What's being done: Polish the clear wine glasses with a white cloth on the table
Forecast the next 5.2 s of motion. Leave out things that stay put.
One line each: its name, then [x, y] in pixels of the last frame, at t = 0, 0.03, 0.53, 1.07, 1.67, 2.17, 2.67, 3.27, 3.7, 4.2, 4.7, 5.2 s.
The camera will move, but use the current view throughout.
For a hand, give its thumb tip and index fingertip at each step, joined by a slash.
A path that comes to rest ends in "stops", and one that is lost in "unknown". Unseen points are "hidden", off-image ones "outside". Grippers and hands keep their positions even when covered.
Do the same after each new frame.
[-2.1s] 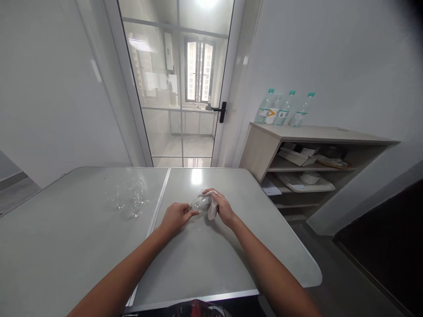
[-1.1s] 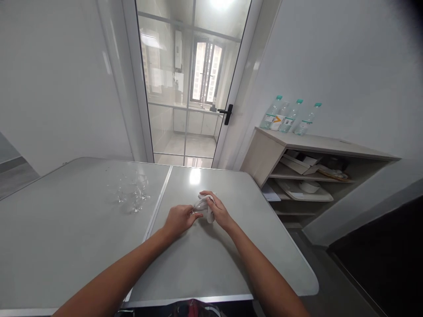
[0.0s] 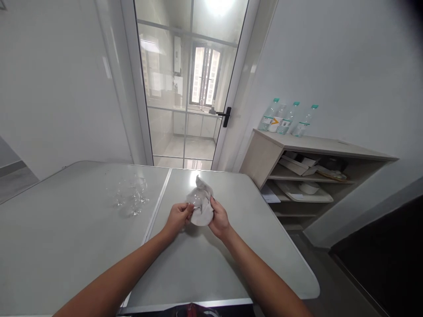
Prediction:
clear wine glass: [196, 202] [196, 202] [204, 219] [192, 197] [203, 216] [204, 209] [197, 201] [200, 206] [209, 224] [194, 199] [202, 208] [209, 218]
white cloth: [203, 207] [203, 207] [201, 209] [200, 195] [200, 210] [209, 203] [203, 208] [201, 215] [199, 215] [204, 199] [197, 198] [206, 211]
left hand: [194, 204]/[189, 217] [193, 202]/[189, 216] [203, 218]/[197, 227] [190, 199]/[191, 212] [204, 222]/[191, 227] [201, 213]/[193, 223] [194, 203]/[194, 215] [200, 211]/[191, 221] [205, 224]/[199, 235] [192, 200]/[193, 215] [199, 219]/[192, 223] [205, 225]/[194, 228]
right hand: [210, 196]/[202, 199] [210, 196]/[202, 199] [213, 196]/[203, 203] [199, 207]/[194, 197] [205, 200]/[204, 210] [215, 194]/[210, 198] [205, 206]/[206, 202] [208, 200]/[199, 197] [216, 202]/[212, 210] [208, 204]/[204, 192] [196, 222]/[186, 214] [212, 199]/[205, 203]

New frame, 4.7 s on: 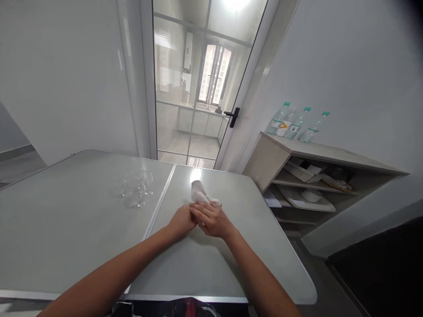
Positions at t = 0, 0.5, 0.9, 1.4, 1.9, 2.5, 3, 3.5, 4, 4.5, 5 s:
clear wine glass: [206, 206] [213, 216] [202, 199] [201, 198] [204, 212] [203, 202] [194, 197] [191, 199] [187, 197] [189, 197] [195, 198]
white cloth: [202, 195] [210, 209] [207, 200] [207, 202] [209, 210] [209, 203] [200, 212] [195, 215] [193, 216] [194, 226] [195, 225]
left hand: [201, 216]/[195, 219] [208, 222]/[197, 224] [201, 202]/[199, 215] [200, 200]/[195, 213] [200, 216]/[193, 220] [202, 207]/[195, 199] [198, 203]/[194, 195] [194, 199]/[192, 194] [189, 197]/[187, 189] [191, 195]/[190, 191] [192, 195]/[194, 192]
right hand: [199, 218]/[190, 210] [216, 197]/[209, 201] [213, 197]/[208, 201] [209, 198]/[207, 197] [206, 203]/[203, 207] [216, 195]/[208, 195] [197, 210]/[194, 205] [194, 215]/[191, 211] [192, 217]/[193, 210] [193, 211]/[192, 208] [195, 208]/[195, 215]

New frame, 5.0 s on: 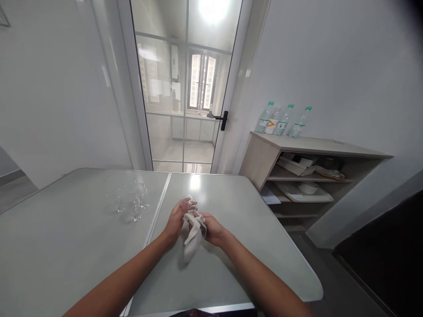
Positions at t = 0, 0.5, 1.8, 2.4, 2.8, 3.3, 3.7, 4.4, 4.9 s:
clear wine glass: [190, 206] [190, 208] [187, 208] [189, 206] [189, 207] [189, 207] [192, 207] [197, 222] [197, 222]
white cloth: [193, 233] [194, 233] [190, 243] [199, 241] [202, 239] [194, 240] [202, 211] [189, 212] [201, 209]
left hand: [187, 203]/[190, 199] [187, 204]/[189, 200] [191, 206]/[187, 199] [190, 206]/[190, 198] [187, 205]/[190, 198] [189, 207]/[189, 197] [191, 216]/[186, 197] [197, 231]/[200, 212] [198, 231]/[199, 212]
right hand: [191, 216]/[192, 223] [191, 216]/[191, 223] [191, 220]/[192, 219] [192, 217]/[192, 220] [195, 213]/[194, 220] [191, 218]/[191, 217] [210, 200]/[206, 205] [199, 215]/[200, 214] [197, 218]/[199, 213]

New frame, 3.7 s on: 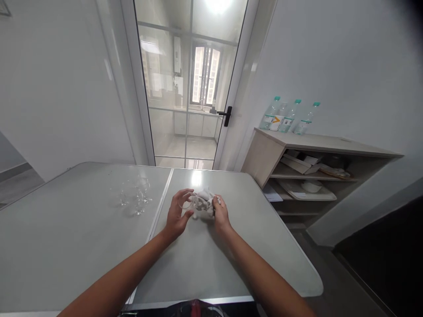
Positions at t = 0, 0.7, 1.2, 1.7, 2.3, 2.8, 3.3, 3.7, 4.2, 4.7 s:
clear wine glass: [195, 203] [200, 217] [200, 217] [191, 205] [195, 207] [187, 201] [187, 200] [193, 197] [222, 192] [230, 191]
white cloth: [205, 206] [192, 207] [204, 205] [207, 207] [209, 204] [203, 215] [190, 233] [189, 232] [208, 214] [217, 210]
left hand: [194, 210]/[189, 192] [200, 226]/[203, 207] [200, 226]/[202, 207] [195, 211]/[190, 196] [196, 213]/[193, 196] [195, 204]/[186, 190] [195, 202]/[186, 190] [196, 204]/[185, 188] [190, 200]/[185, 193] [189, 199]/[187, 195]
right hand: [212, 195]/[209, 200] [201, 211]/[203, 209] [200, 213]/[201, 209] [208, 202]/[210, 200] [207, 207]/[210, 210] [210, 214]/[203, 204] [199, 232]/[186, 218] [198, 230]/[190, 217] [216, 217]/[217, 209] [221, 209]/[224, 208]

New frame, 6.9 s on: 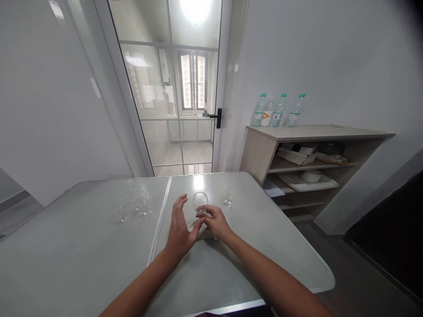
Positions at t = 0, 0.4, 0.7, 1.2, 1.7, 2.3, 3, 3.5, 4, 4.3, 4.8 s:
white cloth: [206, 228] [203, 231] [203, 222] [211, 204] [202, 216] [203, 213] [205, 210] [206, 211] [207, 220] stops
clear wine glass: [200, 204] [184, 206] [182, 203] [195, 209] [196, 215] [198, 213] stops
left hand: [199, 218]/[192, 201] [191, 211]/[189, 205] [188, 207]/[182, 200] [195, 216]/[192, 204] [197, 222]/[195, 210] [198, 221]/[195, 211] [200, 220]/[196, 211] [201, 222]/[198, 210] [200, 218]/[200, 214] [197, 213]/[200, 219] [198, 215]/[198, 220]
right hand: [201, 217]/[196, 213] [199, 224]/[194, 213] [209, 218]/[206, 218] [208, 205]/[208, 202] [204, 221]/[196, 200] [202, 219]/[197, 204] [204, 217]/[198, 209] [203, 217]/[199, 208] [203, 225]/[198, 207] [201, 216]/[199, 207] [208, 213]/[201, 202]

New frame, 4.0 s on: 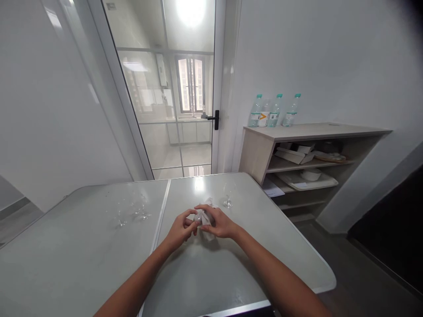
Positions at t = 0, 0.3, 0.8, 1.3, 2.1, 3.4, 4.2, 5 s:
white cloth: [206, 222] [205, 222] [204, 220] [203, 219] [201, 222] [206, 221] [205, 219] [207, 212]
clear wine glass: [200, 219] [200, 218] [199, 217] [199, 217] [200, 217] [206, 216] [203, 215] [204, 212]
left hand: [199, 221]/[198, 216] [196, 215]/[198, 221] [197, 217]/[196, 222] [200, 225]/[199, 215] [192, 215]/[193, 221] [199, 222]/[197, 231] [200, 222]/[195, 233] [199, 220]/[194, 229]
right hand: [202, 228]/[196, 209] [200, 218]/[197, 209] [206, 215]/[199, 204] [203, 207]/[201, 204] [202, 218]/[200, 208] [205, 213]/[205, 208] [204, 213]/[200, 201] [209, 204]/[206, 197]

